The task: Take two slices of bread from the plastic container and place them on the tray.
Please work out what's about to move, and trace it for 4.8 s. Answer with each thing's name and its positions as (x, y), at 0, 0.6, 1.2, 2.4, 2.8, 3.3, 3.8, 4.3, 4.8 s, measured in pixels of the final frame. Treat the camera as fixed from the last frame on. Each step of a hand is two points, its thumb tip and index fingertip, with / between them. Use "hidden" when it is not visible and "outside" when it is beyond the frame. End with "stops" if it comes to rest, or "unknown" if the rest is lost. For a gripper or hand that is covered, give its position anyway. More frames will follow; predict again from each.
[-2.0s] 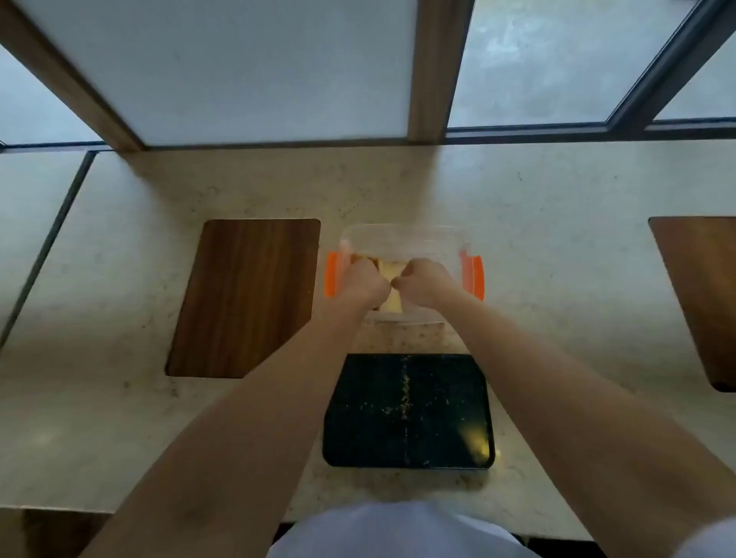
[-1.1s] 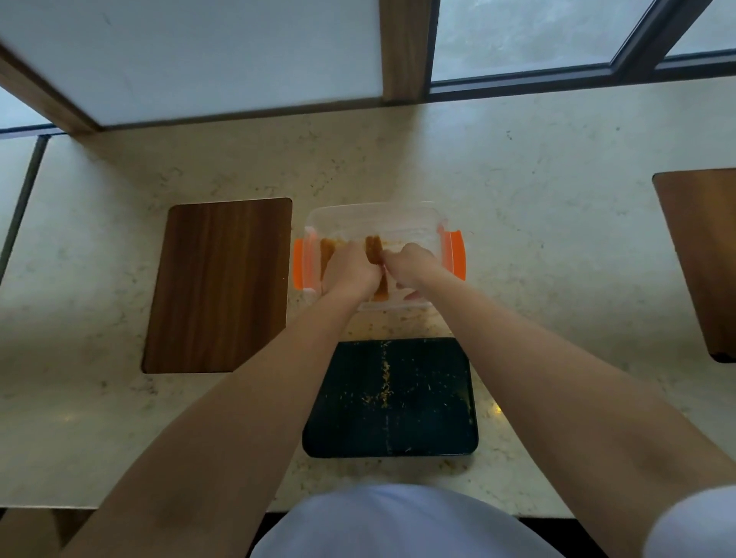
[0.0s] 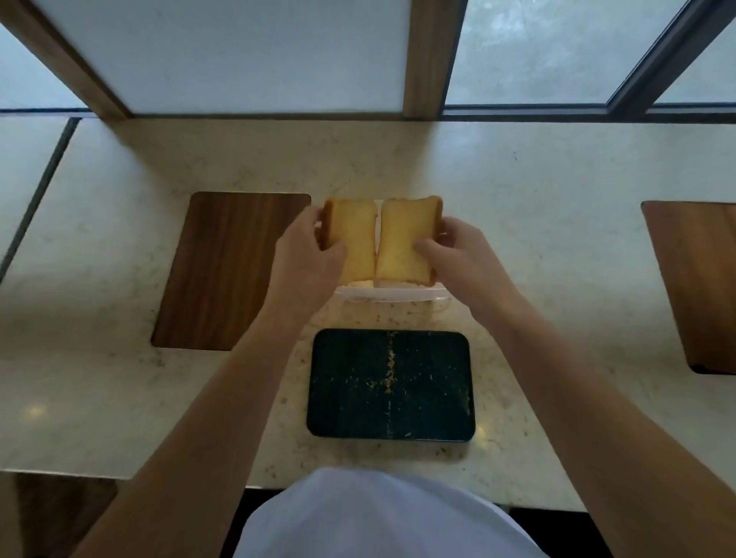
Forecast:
slice of bread: (408, 240) (377, 383) (350, 357) (346, 355) (347, 353) (335, 355) (338, 354) (349, 353) (349, 353)
slice of bread: (351, 240) (301, 394) (268, 377) (284, 384) (291, 382) (290, 388) (299, 386) (342, 392) (342, 395)
left hand: (342, 236)/(332, 209) (290, 393)/(274, 369) (260, 373)/(246, 354) (275, 381)/(266, 362) (282, 379)/(272, 358) (283, 383)/(274, 360) (293, 378)/(286, 354) (334, 391)/(348, 359) (323, 392)/(317, 377)
right hand: (414, 240)/(413, 233) (379, 387)/(388, 383) (348, 373)/(347, 372) (346, 379)/(376, 343) (345, 376)/(377, 344) (337, 385)/(333, 336) (344, 378)/(331, 327) (356, 388)/(358, 379) (364, 391)/(372, 385)

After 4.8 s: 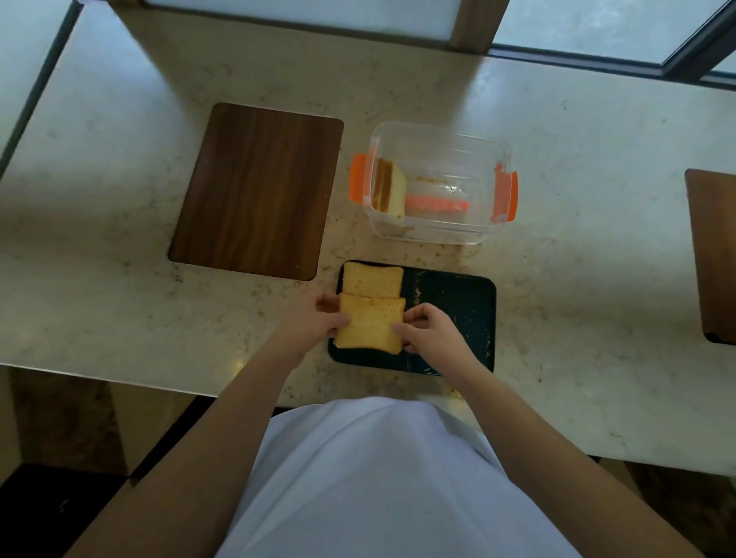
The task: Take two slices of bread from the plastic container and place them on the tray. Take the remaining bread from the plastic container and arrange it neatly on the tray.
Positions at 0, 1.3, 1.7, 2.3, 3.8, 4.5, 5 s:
slice of bread: (370, 323) (367, 331) (375, 342) stops
slice of bread: (393, 190) (393, 190) (393, 190) hidden (474, 224) (473, 314) (468, 309)
slice of bread: (379, 185) (379, 185) (379, 185) hidden (447, 224) (387, 313) (391, 316)
left hand: (349, 319)/(344, 305) (345, 317)/(340, 300) (399, 177)/(410, 177) (416, 129)/(397, 157) (463, 236)/(443, 210) (375, 313)/(370, 302) (380, 316)/(373, 303)
right hand: (392, 321)/(399, 317) (392, 336)/(396, 326) (419, 190)/(415, 192) (399, 185)/(398, 197) (476, 215)/(459, 215) (481, 325)/(481, 323) (464, 329)/(459, 328)

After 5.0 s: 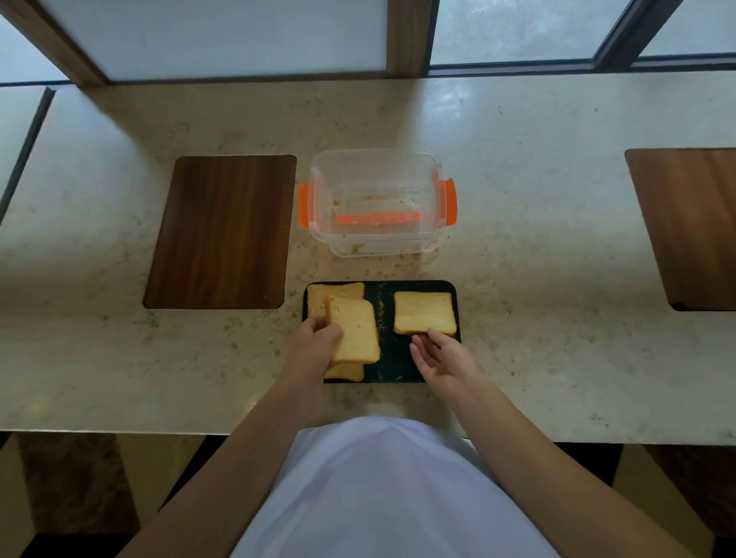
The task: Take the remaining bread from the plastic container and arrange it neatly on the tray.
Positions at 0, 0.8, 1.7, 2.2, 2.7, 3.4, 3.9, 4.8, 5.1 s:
slice of bread: (331, 296) (331, 296) (331, 296) (331, 296) (331, 296) (331, 296) (331, 296) (348, 306) (348, 305)
slice of bread: (344, 372) (344, 372) (344, 372) (344, 372) (344, 372) (344, 372) (344, 372) (344, 372) (331, 354)
slice of bread: (353, 330) (357, 335) (416, 337) (425, 353) (428, 354) (426, 353) stops
left hand: (340, 332)/(335, 320) (344, 335)/(341, 324) (396, 332)/(388, 327) (400, 341)/(390, 333) (398, 345)/(395, 338) (410, 360)/(415, 334) (307, 322)/(316, 327) (329, 311)/(327, 298) (302, 335)/(303, 319)
right hand: (426, 332)/(422, 332) (431, 326)/(434, 326) (432, 332)/(438, 325) (448, 343)/(453, 338) (454, 352)/(458, 355) (443, 352)/(448, 338) (367, 318)/(372, 307) (368, 312)/(378, 303) (370, 334)/(379, 321)

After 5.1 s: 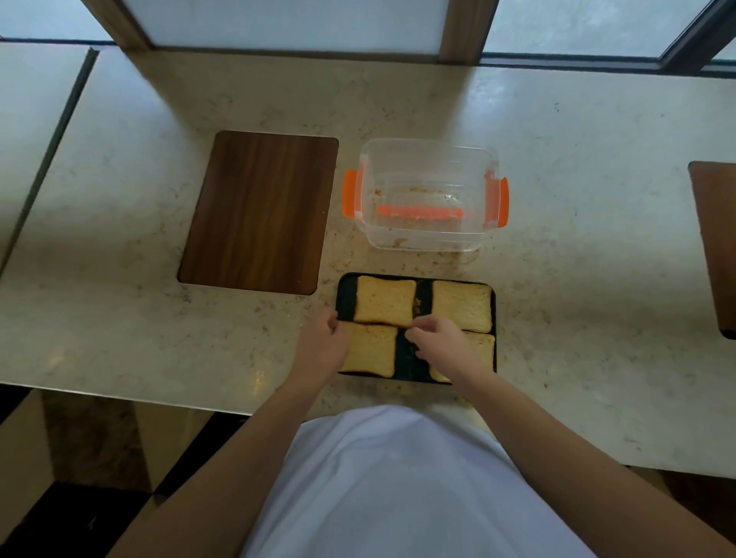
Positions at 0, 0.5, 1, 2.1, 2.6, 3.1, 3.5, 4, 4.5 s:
slice of bread: (368, 350) (370, 351) (383, 350) stops
slice of bread: (470, 354) (470, 354) (470, 354) (470, 354) (470, 354) (470, 354) (468, 357) (459, 357) (455, 357)
left hand: (337, 326)/(337, 309) (348, 347)/(349, 339) (355, 329)/(347, 313) (354, 312)/(355, 318) (430, 306)/(422, 292) (433, 302)/(421, 291) (440, 332)/(434, 321) (436, 350)/(430, 340) (423, 321)/(410, 306)
right hand: (407, 332)/(414, 319) (396, 356)/(396, 352) (408, 339)/(416, 341) (395, 320)/(398, 318) (477, 317)/(491, 305) (468, 314)/(479, 302) (484, 336)/(496, 323) (473, 349)/(484, 338) (474, 330)/(489, 320)

